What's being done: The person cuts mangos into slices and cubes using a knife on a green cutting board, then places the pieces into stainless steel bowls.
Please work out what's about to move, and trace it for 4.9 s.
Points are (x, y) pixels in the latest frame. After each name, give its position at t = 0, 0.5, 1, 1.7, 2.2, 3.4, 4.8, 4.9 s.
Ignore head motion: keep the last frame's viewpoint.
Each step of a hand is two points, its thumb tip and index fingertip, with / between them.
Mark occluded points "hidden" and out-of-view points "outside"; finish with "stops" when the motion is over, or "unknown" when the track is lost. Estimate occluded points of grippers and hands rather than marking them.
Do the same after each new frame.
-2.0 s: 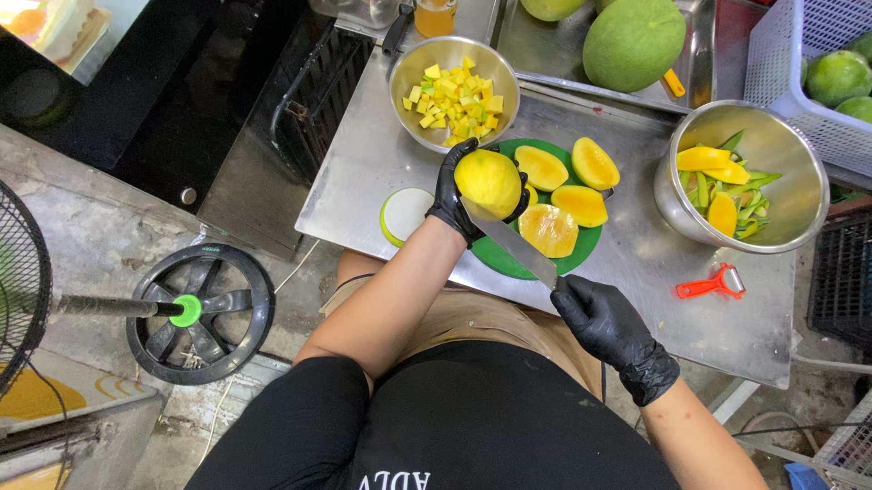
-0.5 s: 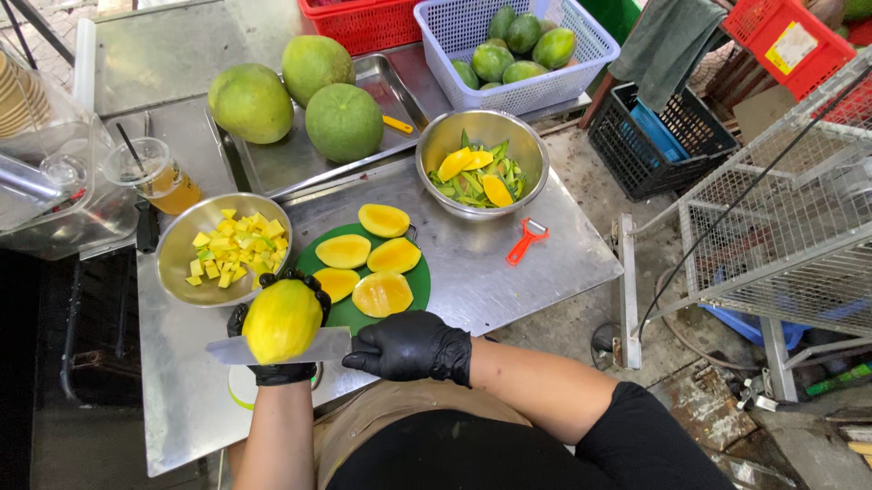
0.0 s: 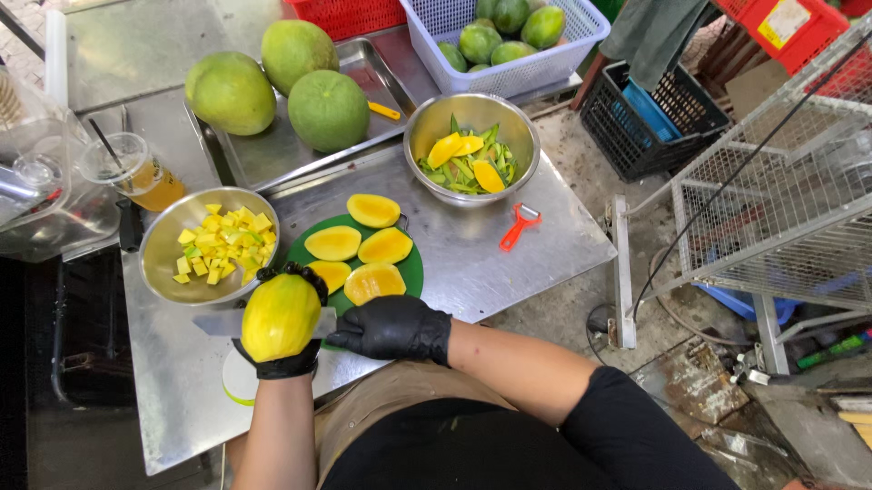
kitchen knife with black handle: (316, 323) (263, 306) (356, 341) (357, 342) (349, 331) (343, 323) (288, 307) (292, 314)
peeled mango with pit: (281, 317) (295, 320) (314, 340) (329, 334) (333, 315) (272, 294) (316, 324) (317, 331)
left hand: (239, 298)/(270, 271) (257, 300)/(289, 275) (276, 333)/(301, 308) (311, 336)/(325, 331) (323, 321)/(333, 325) (256, 289)/(267, 277) (293, 294)/(311, 284) (298, 296)/(316, 286)
right hand: (334, 345)/(362, 343) (336, 330)/(360, 335) (355, 345)/(374, 353) (362, 336)/(394, 351) (346, 330)/(373, 349) (383, 342)/(394, 333) (343, 330)/(351, 306) (348, 332)/(337, 285)

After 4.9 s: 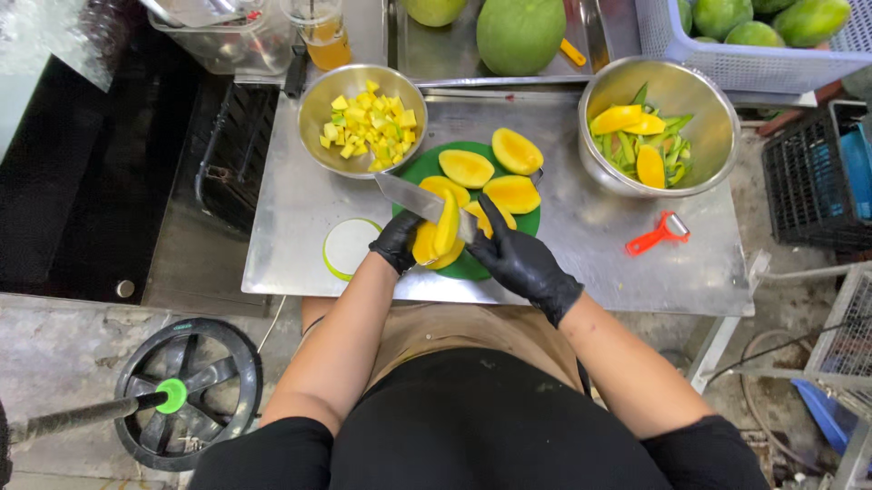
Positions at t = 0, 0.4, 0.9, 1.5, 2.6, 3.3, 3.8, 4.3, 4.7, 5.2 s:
kitchen knife with black handle: (431, 208) (474, 157) (486, 190) (437, 247) (417, 191) (487, 204) (507, 200) (517, 196) (520, 214) (577, 228)
peeled mango with pit: (436, 234) (427, 233) (416, 216) (420, 195) (444, 236) (503, 149) (649, 118) stops
peeled mango half: (446, 233) (446, 233) (446, 233) (446, 233) (446, 233) (446, 233) (446, 233) (448, 225) (451, 221) (501, 121)
left hand: (431, 194)/(448, 191) (428, 204)/(446, 215) (399, 190)/(424, 177) (401, 171)/(419, 168) (453, 194)/(471, 187) (515, 112)/(529, 117) (605, 101)/(605, 79) (466, 257)/(426, 195) (459, 248)/(435, 195) (496, 150)/(493, 89)
right hand: (473, 249)/(481, 200) (496, 195)/(485, 209) (509, 214)/(500, 229) (477, 288)/(477, 231) (463, 241)/(459, 188) (505, 211)/(501, 234) (520, 214)/(528, 243) (537, 218)/(526, 245) (538, 244)/(526, 248) (590, 259)/(579, 286)

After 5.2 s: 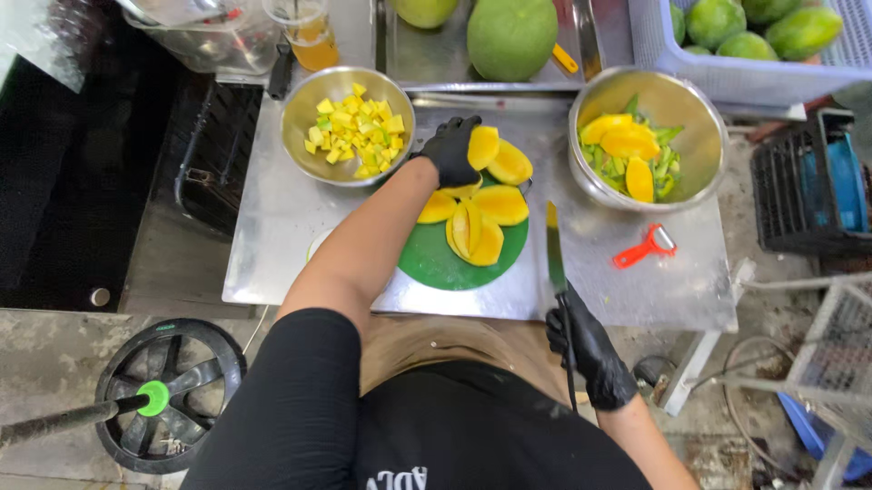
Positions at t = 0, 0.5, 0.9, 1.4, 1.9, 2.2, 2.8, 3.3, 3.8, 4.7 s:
kitchen knife with black handle: (556, 259) (590, 261) (579, 262) (576, 263) (539, 270) (517, 271) (499, 267) (499, 294) (481, 287) (459, 263)
peeled mango half: (482, 147) (484, 143) (478, 150) (461, 119) stops
thin mango strips: (466, 227) (466, 227) (466, 227) (477, 220) (474, 237) (442, 252) (428, 264) (453, 270) (434, 250) (435, 256)
left hand: (476, 176)/(475, 115) (471, 169)/(487, 122) (487, 164)/(494, 129) (486, 228)/(505, 194) (469, 249)/(483, 226) (442, 264)/(451, 245) (402, 276)/(409, 260) (450, 287)/(456, 265) (437, 258)/(429, 238) (431, 277)/(415, 241)
right hand: (567, 291)/(557, 318) (604, 298)/(591, 325) (596, 300)/(583, 314) (590, 301)/(578, 320) (552, 314)/(546, 291) (531, 316)/(532, 290) (512, 310)/(520, 284) (510, 312)/(515, 282) (508, 319)/(500, 295) (478, 307)/(470, 269)

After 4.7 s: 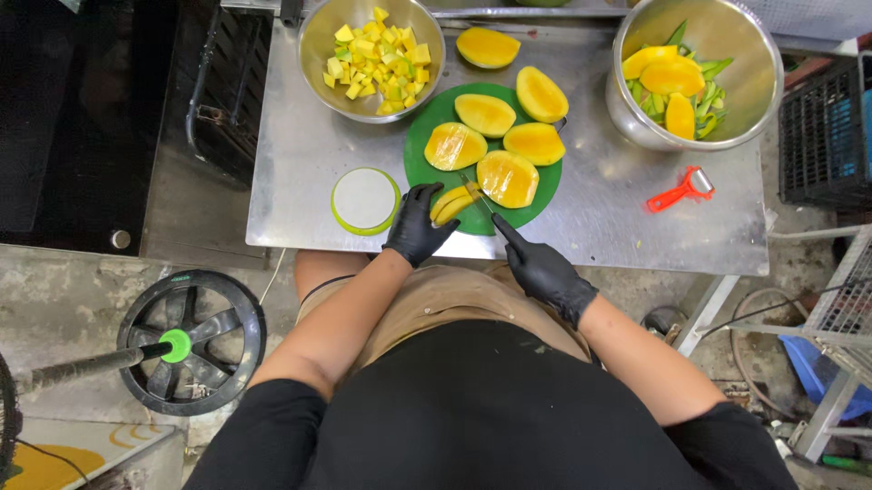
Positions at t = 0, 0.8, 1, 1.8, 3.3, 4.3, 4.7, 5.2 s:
kitchen knife with black handle: (488, 208) (465, 219) (461, 218) (462, 210) (472, 218) (513, 246) (489, 230) (464, 216)
thin mango strips: (454, 203) (452, 204) (452, 205) (455, 189) (456, 178) (452, 192) (450, 197) hidden
left hand: (455, 224)/(438, 186) (449, 225)/(436, 195) (446, 227)/(434, 201) (438, 208)/(427, 192) (465, 178)/(462, 162) (477, 195)/(473, 154) (469, 208)/(457, 173) (452, 169)/(460, 160)
right hand: (507, 254)/(498, 214) (497, 258)/(485, 220) (493, 255)/(479, 217) (487, 247)/(475, 210) (486, 234)/(478, 201) (542, 275)/(529, 246) (511, 252)/(502, 225) (477, 230)/(464, 200)

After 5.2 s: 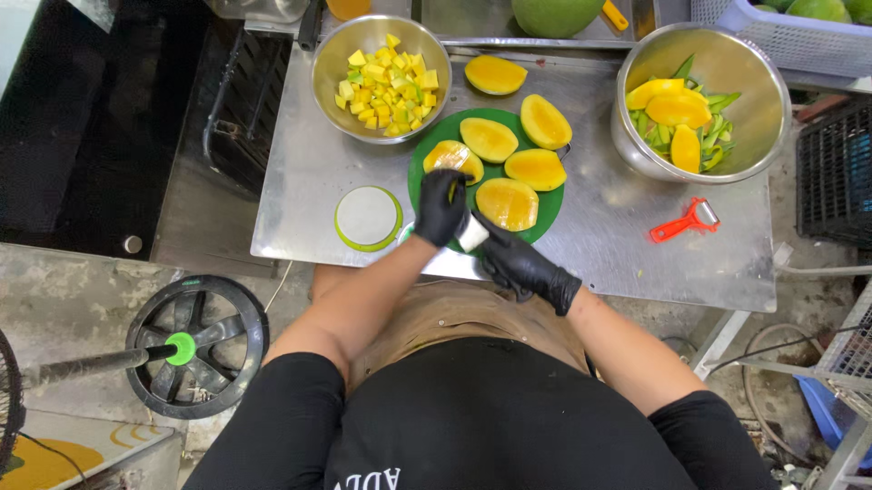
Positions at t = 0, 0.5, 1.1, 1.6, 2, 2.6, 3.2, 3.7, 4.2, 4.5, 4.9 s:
kitchen knife with black handle: (471, 233) (586, 146) (591, 216) (583, 228) (600, 235) (581, 222) (575, 245) (487, 190) (552, 188) (535, 213) (555, 190)
peeled mango half: (454, 161) (475, 160) (467, 158) (463, 161) (505, 91) (531, 80) stops
peeled mango half: (507, 204) (507, 204) (507, 204) (507, 204) (507, 204) (519, 191) (474, 180) (455, 193) (524, 213) (512, 225) (497, 215)
left hand: (461, 187)/(469, 178) (473, 165)/(479, 135) (461, 185)/(447, 138) (464, 165)/(462, 158) (504, 92)/(496, 79) (511, 208)/(525, 157) (489, 202)/(469, 151) (451, 196)/(433, 184) (510, 221)/(520, 197) (498, 212)/(522, 198) (509, 243)/(521, 216)
right hand: (484, 247)/(472, 217) (600, 192)/(603, 151) (605, 255)/(609, 221) (594, 268)/(599, 235) (611, 271)/(615, 243) (595, 274)/(599, 236) (590, 293)/(595, 254) (509, 242)/(507, 200) (555, 242)/(570, 202) (545, 256)/(553, 218) (549, 241)/(570, 203)

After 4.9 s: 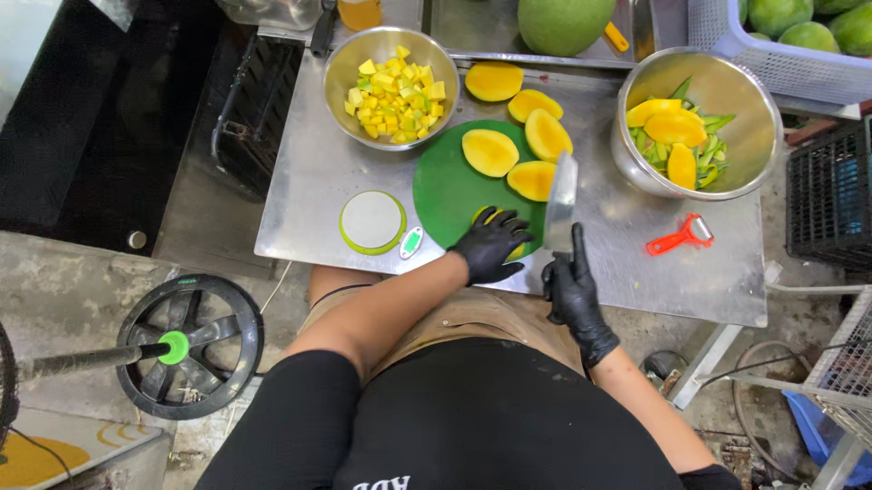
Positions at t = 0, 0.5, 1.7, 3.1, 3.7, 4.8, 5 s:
kitchen knife with black handle: (560, 211) (512, 221) (487, 207) (491, 217) (487, 218) (475, 228) (482, 239)
peeled mango half: (501, 233) (477, 222) (474, 218) stops
left hand: (512, 260)/(525, 234) (477, 248)/(485, 212) (470, 243)/(464, 215) (471, 238)/(465, 215) (469, 240)/(463, 217) (465, 236)/(457, 224) (464, 233)/(457, 222)
right hand: (552, 261)/(573, 224) (533, 263)/(535, 238) (516, 263)/(508, 222) (520, 271)/(512, 228) (515, 273)/(506, 232) (505, 279)/(490, 233) (518, 294)/(502, 250)

